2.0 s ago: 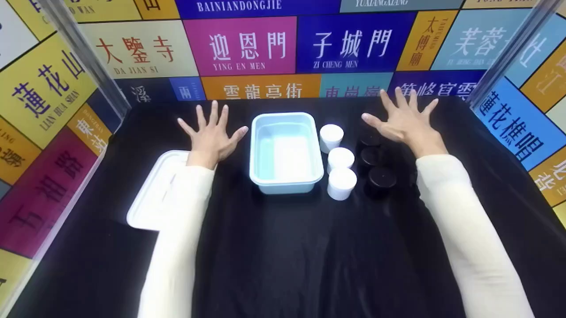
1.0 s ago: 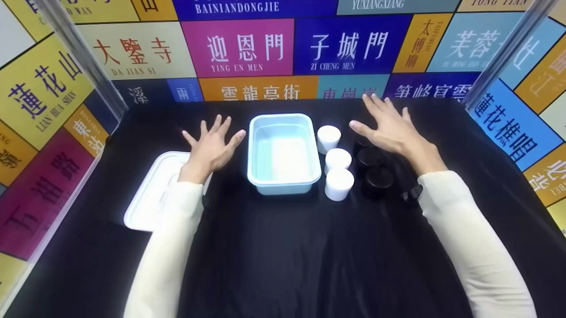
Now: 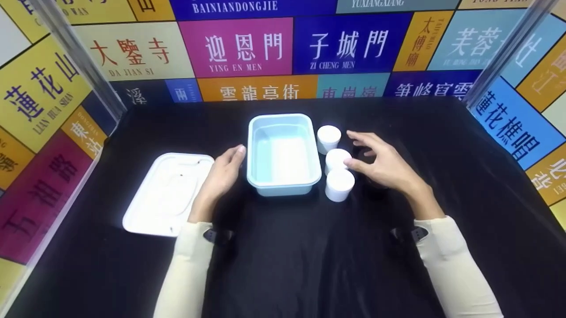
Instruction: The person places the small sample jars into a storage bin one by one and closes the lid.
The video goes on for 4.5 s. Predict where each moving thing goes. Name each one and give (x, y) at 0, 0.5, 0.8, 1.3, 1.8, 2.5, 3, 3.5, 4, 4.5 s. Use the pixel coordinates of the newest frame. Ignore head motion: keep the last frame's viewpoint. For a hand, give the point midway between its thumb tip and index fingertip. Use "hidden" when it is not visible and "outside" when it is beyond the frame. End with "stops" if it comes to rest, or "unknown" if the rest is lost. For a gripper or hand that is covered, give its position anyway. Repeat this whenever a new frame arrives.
small white jar: (340, 185) (340, 185) (339, 184) (338, 186) (335, 184) (321, 166) (296, 156) (276, 156) (267, 163) (266, 168)
left hand: (248, 142) (256, 155) stops
right hand: (351, 144) (348, 166) (344, 175) (343, 180) (339, 178) (321, 160) (296, 151) (277, 152) (272, 158) (271, 165)

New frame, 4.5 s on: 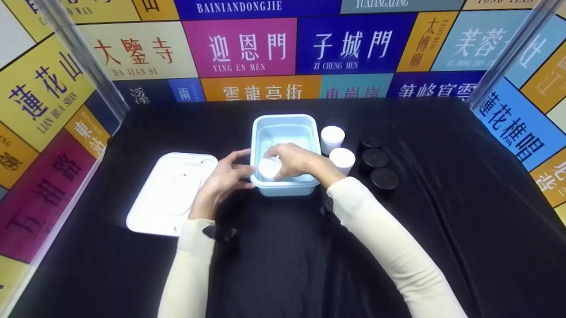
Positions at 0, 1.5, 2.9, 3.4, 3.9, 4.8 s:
small white jar: (341, 161) (341, 161) (338, 163) (336, 154) (331, 134) (290, 131)
right hand: (275, 165) (320, 135) (343, 156) (340, 146) (336, 124) (297, 126)

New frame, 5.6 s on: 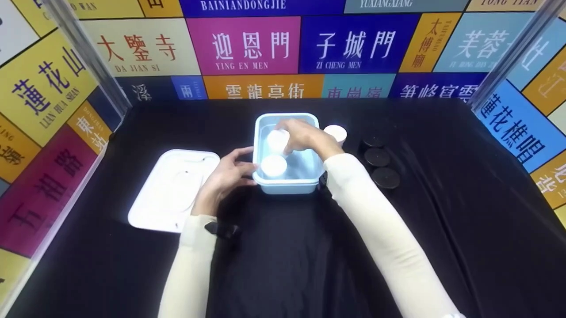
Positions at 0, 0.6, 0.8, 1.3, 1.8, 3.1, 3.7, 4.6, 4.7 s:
small white jar: (335, 136) (335, 136) (335, 136) (335, 136) (335, 136) (334, 139) (335, 138) (335, 116) (334, 114)
right hand: (287, 138) (285, 145) (284, 145) (284, 141) (295, 128) (338, 126) (339, 131) (340, 111) (338, 109)

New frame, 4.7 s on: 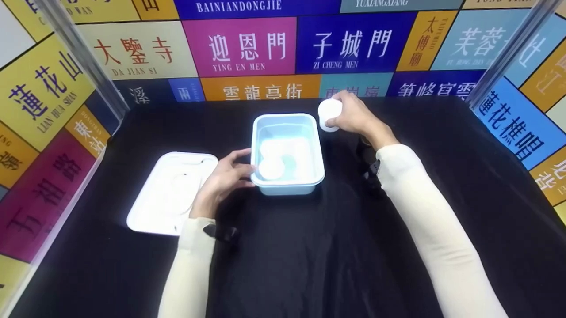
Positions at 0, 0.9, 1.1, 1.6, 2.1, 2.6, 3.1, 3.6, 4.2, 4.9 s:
small white jar: (330, 115) (293, 114) (288, 117) (279, 121) (272, 129) stops
right hand: (336, 109) (300, 108) (294, 111) (286, 115) (281, 123) (282, 125) (283, 127) (283, 129) (285, 122) (307, 123)

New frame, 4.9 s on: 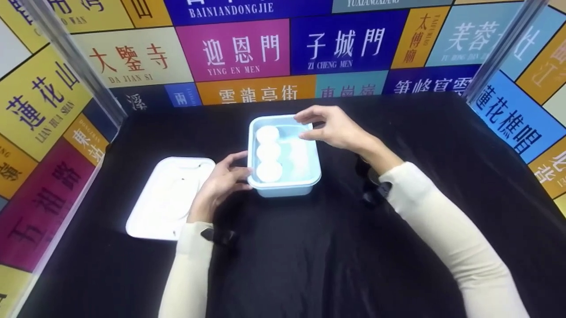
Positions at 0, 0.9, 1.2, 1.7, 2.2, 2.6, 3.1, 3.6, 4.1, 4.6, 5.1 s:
small black jar: (379, 180) (379, 180) (379, 180) (379, 180) (380, 179) (379, 179) (366, 172) (340, 160) (311, 148) (297, 154) (294, 163)
right hand: (302, 124) (358, 149) (376, 158) (388, 169) (387, 175) (385, 173) (369, 167) (345, 154) (314, 143) (302, 149) (299, 158)

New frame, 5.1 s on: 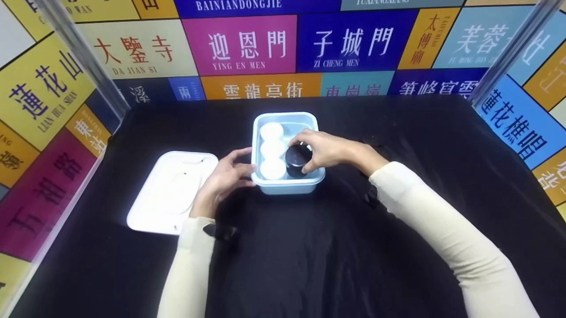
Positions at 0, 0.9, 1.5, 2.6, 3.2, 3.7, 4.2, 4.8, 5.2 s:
small black jar: (374, 160) (374, 160) (374, 160) (374, 160) (374, 160) (374, 159) (366, 157) (355, 151) (346, 141)
right hand: (302, 156) (304, 166) (309, 148) (360, 139) (378, 144) (379, 152) (372, 150) (359, 141) (351, 130)

